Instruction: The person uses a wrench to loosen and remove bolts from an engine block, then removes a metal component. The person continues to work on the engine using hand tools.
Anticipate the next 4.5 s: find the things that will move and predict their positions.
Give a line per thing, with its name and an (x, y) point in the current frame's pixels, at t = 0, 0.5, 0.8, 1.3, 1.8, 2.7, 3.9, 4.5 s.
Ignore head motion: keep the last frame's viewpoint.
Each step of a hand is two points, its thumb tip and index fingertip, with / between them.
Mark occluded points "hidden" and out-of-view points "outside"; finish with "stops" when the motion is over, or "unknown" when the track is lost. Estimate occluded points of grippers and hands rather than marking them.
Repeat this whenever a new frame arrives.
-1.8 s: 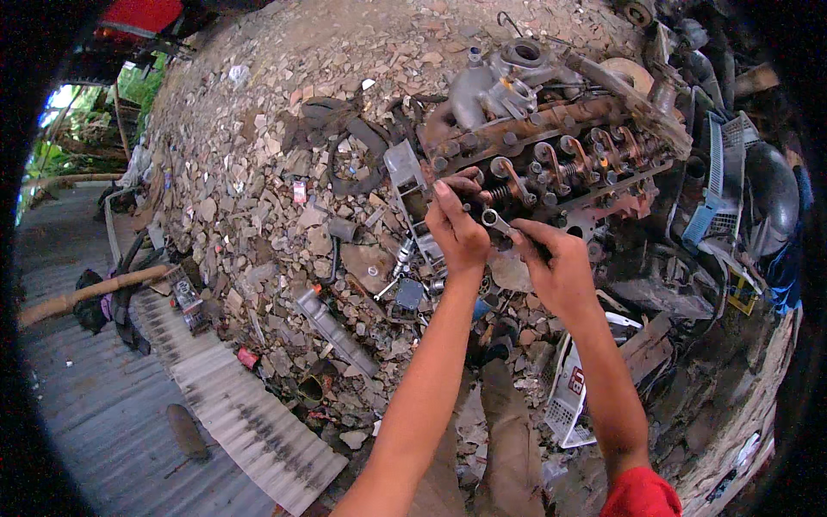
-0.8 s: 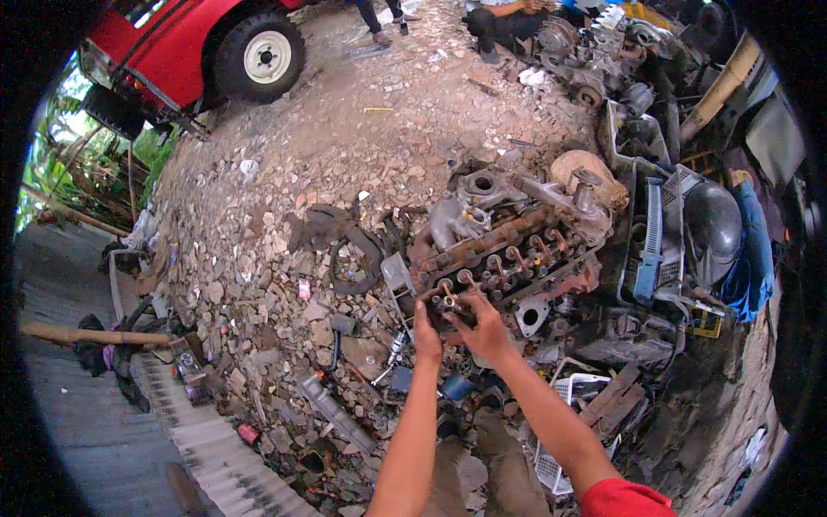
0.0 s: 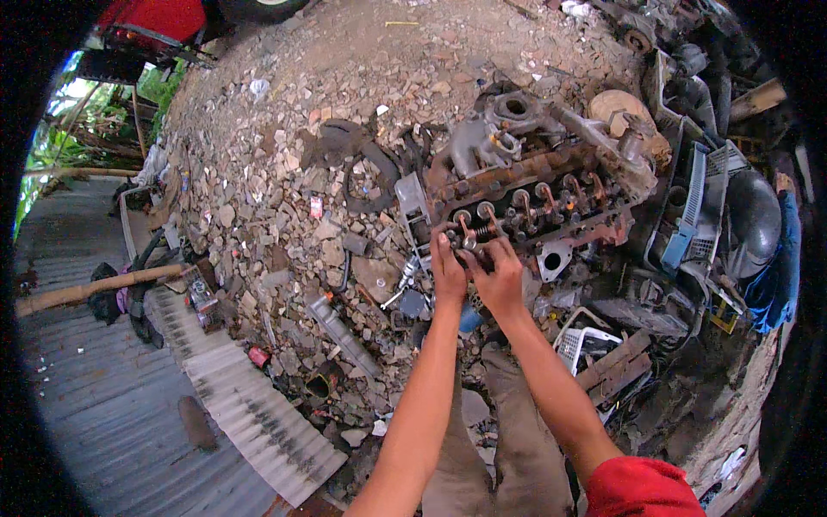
silver combination wrench: (479, 255) (483, 265) (482, 257) (484, 252) (483, 254) (515, 337) (455, 320) (453, 325)
left hand: (439, 232)/(455, 226) (439, 235)/(461, 226) (442, 236)/(462, 227) (445, 235)/(463, 226) (443, 234)/(463, 224) (425, 331)/(430, 329) (431, 347)/(420, 345) (439, 352)/(433, 353)
right hand: (469, 256)/(478, 244) (471, 258)/(479, 246) (470, 257)/(482, 245) (469, 256)/(479, 247) (473, 255)/(479, 242) (512, 343)/(518, 331) (446, 329)/(457, 326) (446, 333)/(454, 334)

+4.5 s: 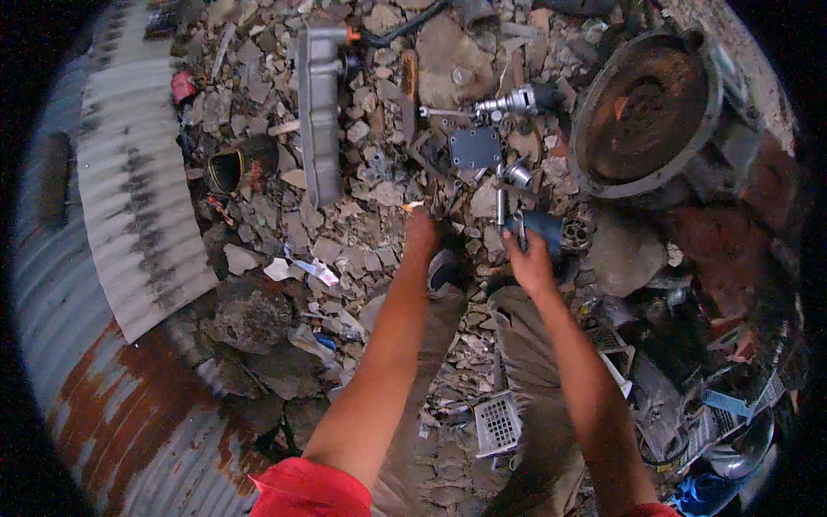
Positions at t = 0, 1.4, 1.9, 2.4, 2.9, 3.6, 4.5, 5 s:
silver combination wrench: (521, 233) (498, 182) (549, 312) (647, 386) (631, 397) (639, 387) (765, 353) (779, 332)
rusty cylindrical fuel injector: hidden (418, 236) (493, 281) hidden hidden hidden hidden hidden
left hand: (434, 228)/(423, 221) (436, 226)/(430, 220) (526, 272)/(515, 268) unknown
right hand: (502, 236)/(507, 243) (513, 188)/(514, 184) (539, 319)/(542, 307) (647, 385)/(648, 366) (631, 398)/(628, 386) (640, 393)/(635, 376) (767, 366)/(762, 350) (777, 352)/(774, 328)

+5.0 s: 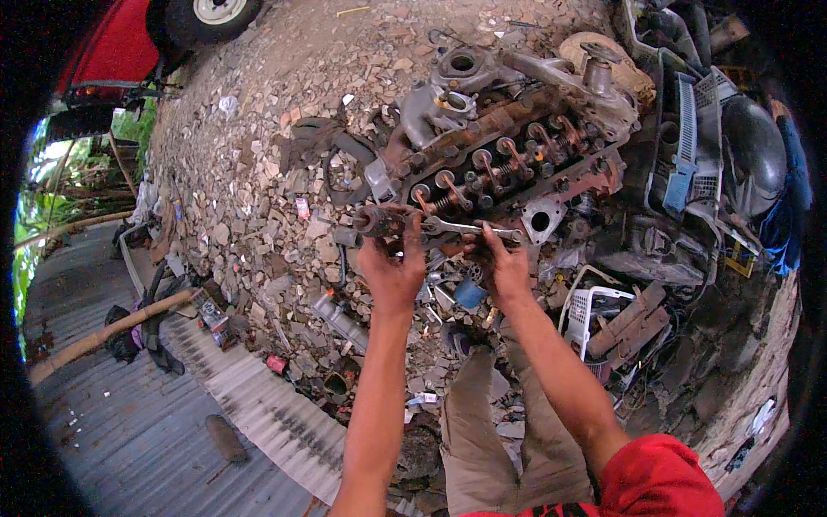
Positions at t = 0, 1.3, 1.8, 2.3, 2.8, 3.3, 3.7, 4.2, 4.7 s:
right hand: (486, 228)/(477, 225) (478, 242)/(472, 232) (477, 241)/(476, 231) (477, 232)/(475, 217) (471, 234)/(472, 220) (467, 239)/(465, 224) (469, 230)/(472, 217) stops

